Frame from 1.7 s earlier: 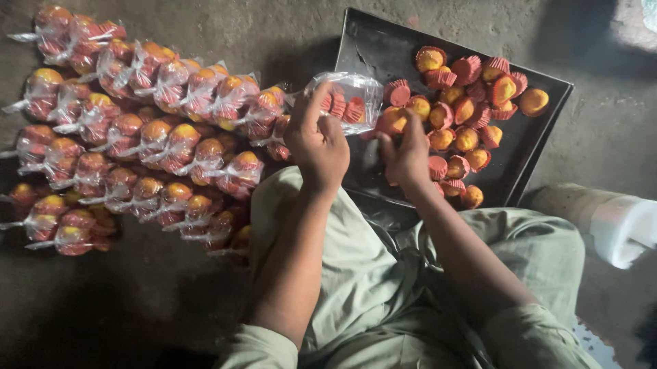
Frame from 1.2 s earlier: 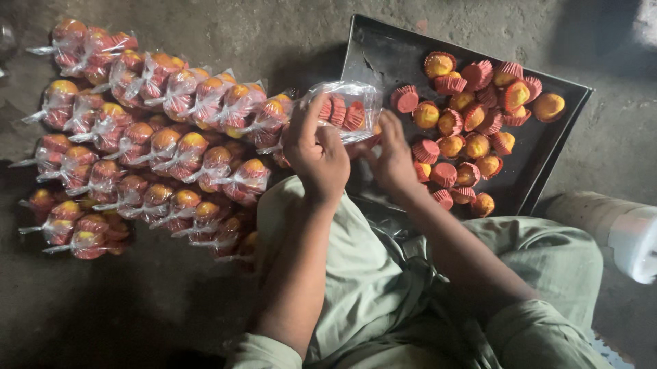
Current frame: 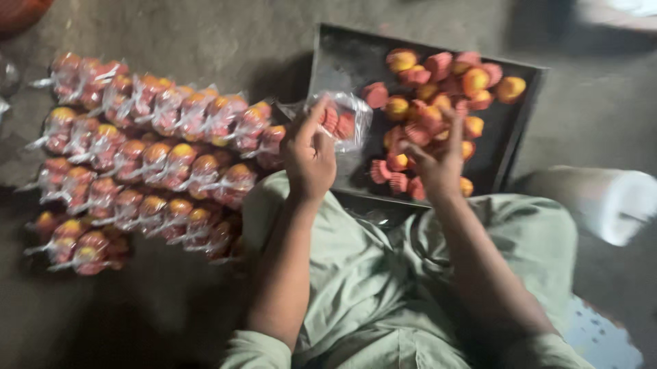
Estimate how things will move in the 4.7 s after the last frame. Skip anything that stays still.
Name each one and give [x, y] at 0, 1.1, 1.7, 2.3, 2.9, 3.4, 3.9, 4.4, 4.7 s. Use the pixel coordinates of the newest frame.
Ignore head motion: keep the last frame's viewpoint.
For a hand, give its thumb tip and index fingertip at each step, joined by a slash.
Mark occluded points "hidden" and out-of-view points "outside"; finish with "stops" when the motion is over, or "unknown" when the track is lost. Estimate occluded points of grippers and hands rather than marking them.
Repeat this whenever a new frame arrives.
clear plastic bag of cupcakes: [339, 121] [524, 270] [506, 237] [440, 284] [514, 235] [514, 253] [507, 263] [338, 288] [129, 282]
left hand: [320, 129]/[329, 98] [599, 348]/[617, 345] [557, 321]/[561, 307] [425, 293]/[427, 275] [483, 266]/[477, 253] [527, 310]/[571, 272] [518, 307]/[549, 301] [292, 295]/[305, 269] [83, 289]/[97, 284]
right hand: [400, 148]/[434, 106] [541, 324]/[534, 296] [535, 349]/[538, 326] [464, 309]/[456, 298] [484, 285]/[504, 255] [558, 281]/[557, 281] [536, 324]/[524, 305] [449, 257]/[449, 245] [433, 247]/[425, 234]

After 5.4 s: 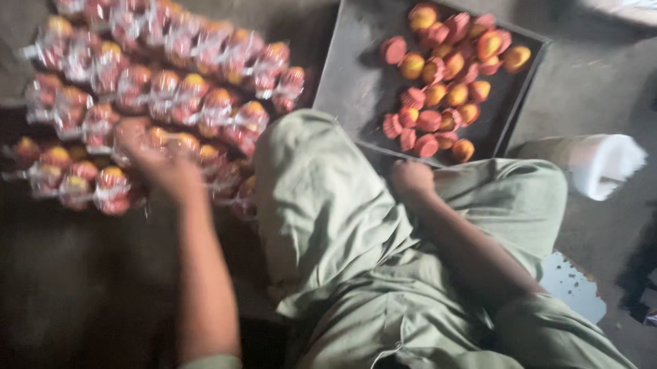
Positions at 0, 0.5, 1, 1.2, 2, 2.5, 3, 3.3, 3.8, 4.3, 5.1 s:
clear plastic bag of cupcakes: hidden [414, 187] [422, 157] [417, 154] [429, 164] [419, 151] [440, 182] [423, 181] [353, 32] [411, 46] [427, 118]
handful of cupcakes in red liners: hidden hidden hidden hidden hidden hidden hidden hidden [467, 113] [425, 128] [438, 153]
left hand: [174, 134]/[132, 123] [403, 165]/[407, 160] [385, 146]/[385, 148] [372, 129]/[370, 135] [409, 164]/[413, 170] [409, 135]/[403, 140] [425, 187]/[429, 176] [432, 180]/[437, 177] [403, 81]/[385, 53] [408, 95]/[406, 61] [417, 171]/[419, 150]
right hand: [399, 172]/[400, 176] [416, 177]/[421, 170] [461, 151]/[459, 158] [465, 144]/[465, 156] [449, 170]/[452, 143] [447, 169]/[457, 157] [457, 165]/[466, 156] [425, 205]/[416, 182] [444, 118]/[447, 106] [415, 133]/[432, 112] [419, 166]/[446, 141]

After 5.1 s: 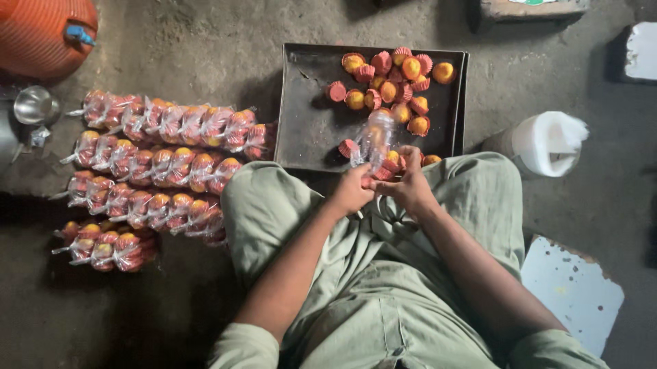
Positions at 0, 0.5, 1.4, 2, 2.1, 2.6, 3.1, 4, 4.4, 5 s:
clear plastic bag of cupcakes: [375, 140] [380, 175] [399, 201] [352, 145] [336, 129] [315, 120] [313, 122] [307, 116] [308, 115] [387, 149]
handful of cupcakes in red liners: [389, 167] [401, 177] hidden hidden hidden hidden hidden hidden hidden hidden
handful of cupcakes in red liners: hidden hidden hidden hidden hidden [378, 151] [364, 136] [331, 162] [342, 150] hidden
left hand: [378, 187]/[377, 169] [365, 186]/[372, 172] [377, 166]/[397, 153] [329, 142]/[343, 129] [315, 132]/[324, 116] [291, 126]/[296, 102] [294, 130]/[296, 109] [287, 121]/[288, 102] [286, 123]/[288, 104] [384, 154]/[405, 132]
right hand: [374, 182]/[395, 156] [393, 196]/[405, 165] [401, 194]/[395, 186] [409, 134]/[403, 130] [425, 143]/[426, 141] [376, 155]/[384, 145] [356, 142]/[365, 127] [329, 165]/[331, 137] [327, 154]/[338, 138] [387, 175]/[382, 161]

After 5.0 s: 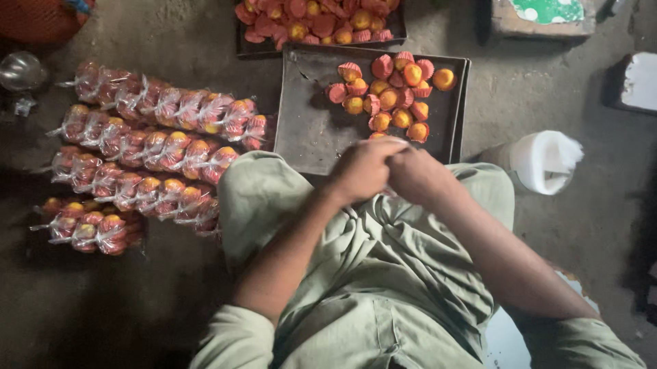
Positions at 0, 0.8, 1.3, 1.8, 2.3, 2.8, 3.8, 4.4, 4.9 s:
clear plastic bag of cupcakes: [388, 154] [455, 224] [461, 215] [406, 230] [422, 192] [467, 226] [375, 247] [134, 240] [132, 249]
left hand: [386, 159]/[409, 138] [536, 289]/[546, 289] [490, 260]/[492, 251] [393, 248]/[387, 242] [407, 232]/[417, 229] [480, 262]/[499, 223] [358, 231]/[362, 234] [100, 243]/[101, 241] [146, 210]/[110, 208]
right hand: [386, 178]/[382, 165] [471, 257]/[472, 235] [484, 295]/[488, 282] [430, 246]/[421, 236] [432, 244]/[434, 213] [498, 246]/[511, 243] [432, 225]/[433, 205] [387, 198]/[384, 183] [381, 201]/[380, 198]

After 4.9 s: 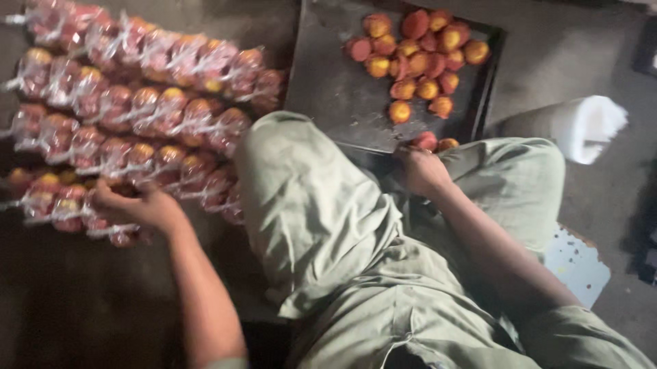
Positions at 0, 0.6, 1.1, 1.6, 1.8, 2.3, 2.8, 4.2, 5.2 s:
clear plastic bag: hidden hidden hidden [500, 132] [412, 160] [342, 89] [338, 93] [378, 142] [387, 114]
left hand: [142, 179]/[100, 178] [327, 158]/[323, 136] [324, 151]/[319, 133] [414, 174]/[412, 143] [410, 159]/[412, 149] [328, 91]/[337, 89] [325, 110]/[332, 99] [379, 132]/[372, 136] [371, 100]/[373, 95]
right hand: [402, 169]/[400, 165] [452, 109]/[461, 101] [556, 144]/[562, 151] [504, 174]/[510, 176] [440, 184]/[438, 183] [412, 172]/[412, 166] [368, 185]/[373, 175] [412, 163]/[415, 153] [416, 131]/[413, 114]

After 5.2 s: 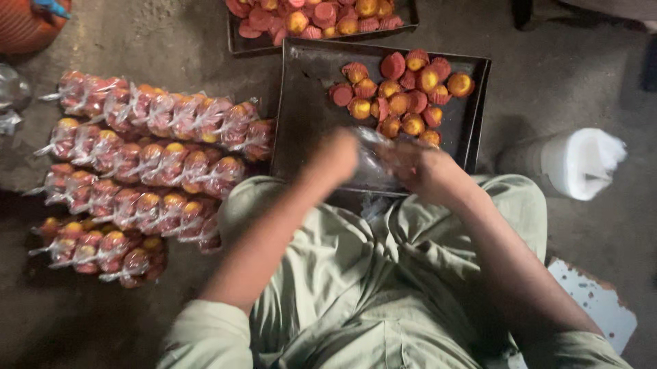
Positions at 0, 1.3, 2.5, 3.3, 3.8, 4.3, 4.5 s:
clear plastic bag: [372, 156] [404, 85] [376, 171] [431, 189] [399, 179] [325, 119] [332, 114]
handful of cupcakes in red liners: hidden [421, 137] [444, 195] [426, 206] [399, 190] [323, 127] [330, 122]
left hand: [356, 142]/[359, 137] [392, 147]/[401, 112] [363, 171]/[357, 164] [427, 166]/[451, 152] [396, 168]/[409, 156] [305, 123]/[314, 97] [307, 116]/[313, 93]
right hand: [399, 173]/[395, 156] [411, 143]/[446, 140] [426, 211]/[467, 178] [412, 191]/[407, 184] [409, 184]/[399, 177] [425, 173]/[420, 158] [406, 180]/[413, 161]

